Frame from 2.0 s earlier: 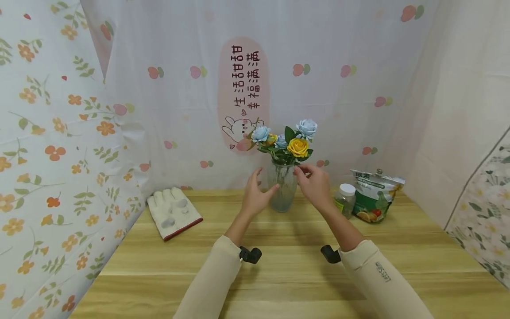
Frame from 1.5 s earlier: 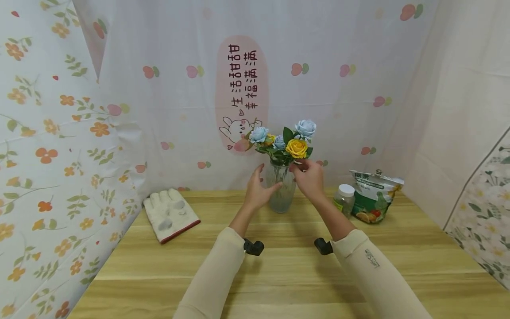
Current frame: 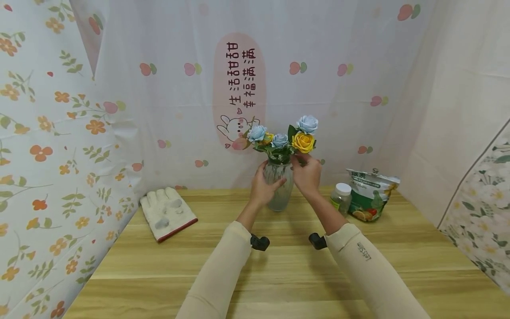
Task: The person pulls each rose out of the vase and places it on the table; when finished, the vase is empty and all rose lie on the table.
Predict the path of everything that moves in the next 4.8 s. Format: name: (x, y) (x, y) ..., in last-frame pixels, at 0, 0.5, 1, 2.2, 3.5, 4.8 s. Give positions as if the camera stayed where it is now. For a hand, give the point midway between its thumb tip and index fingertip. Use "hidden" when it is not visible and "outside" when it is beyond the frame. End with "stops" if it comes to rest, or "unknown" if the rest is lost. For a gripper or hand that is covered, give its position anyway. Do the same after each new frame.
yellow rose: (301, 147) (300, 149) (306, 138) (324, 127) (376, 141) (341, 220)
right hand: (294, 154) (291, 158) (295, 149) (318, 130) (368, 145) (346, 220)

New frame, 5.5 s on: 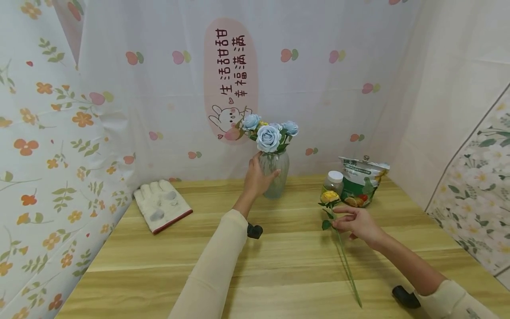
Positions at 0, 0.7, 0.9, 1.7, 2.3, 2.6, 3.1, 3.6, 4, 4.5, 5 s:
yellow rose: (333, 219) (333, 225) (333, 226) (332, 229) (335, 230) (342, 230) (358, 232) (359, 234) (352, 209) stops
right hand: (337, 218) (337, 224) (336, 225) (335, 228) (339, 228) (346, 228) (361, 229) (365, 228) (365, 214) (330, 203) (297, 183)

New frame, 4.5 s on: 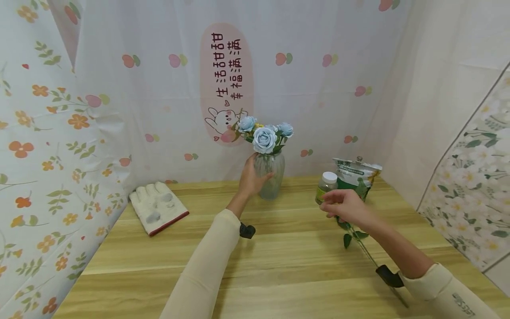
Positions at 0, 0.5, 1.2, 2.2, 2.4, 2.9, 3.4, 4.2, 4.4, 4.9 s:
blue rose with light green leaves: (265, 143) (265, 143) (265, 143) (258, 143) (260, 145) (268, 147) (282, 142) (293, 118) (295, 114) (311, 110)
right hand: (324, 203) (292, 183) (274, 153) (269, 152) (268, 152) (271, 151) (276, 148) (285, 134) (288, 131) (301, 123)

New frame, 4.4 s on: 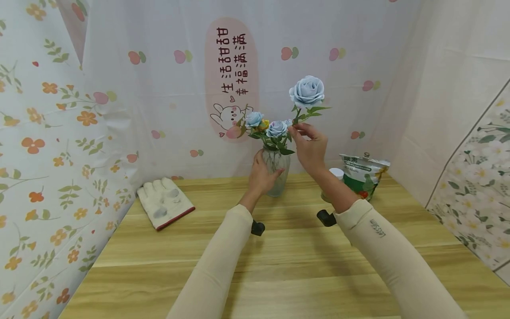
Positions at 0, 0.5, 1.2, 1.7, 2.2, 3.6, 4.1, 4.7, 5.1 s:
blue rose with light green leaves: (301, 109) (318, 105) (329, 133) (323, 159) (327, 183) (336, 225) stops
right hand: (294, 127) (307, 118) (318, 160) (325, 183) (333, 203) (344, 235) (343, 237) (346, 220) (332, 206)

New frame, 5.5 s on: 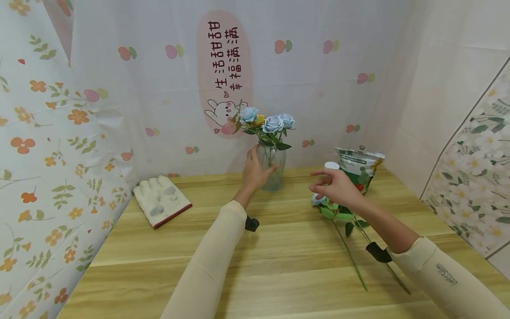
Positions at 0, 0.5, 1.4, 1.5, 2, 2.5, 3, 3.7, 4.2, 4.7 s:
blue rose with dark green leaves: (273, 129) (273, 129) (273, 129) (272, 129) (271, 129) (274, 127) (279, 121) (295, 106) (315, 108) (314, 139)
right hand: (313, 181) (294, 158) (275, 138) (276, 140) (274, 141) (276, 135) (279, 125) (295, 107) (313, 108) (314, 144)

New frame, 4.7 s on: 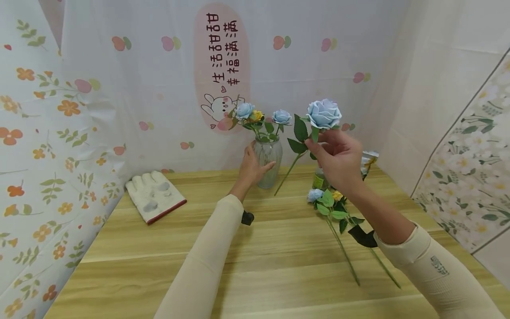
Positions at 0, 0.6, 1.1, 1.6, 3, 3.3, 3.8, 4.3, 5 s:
blue rose with dark green leaves: (312, 136) (309, 177) (309, 195) (306, 205) (303, 220) stops
right hand: (313, 141) (312, 174) (312, 192) (310, 200) (306, 211) (304, 211) (300, 211) (304, 204) (300, 169)

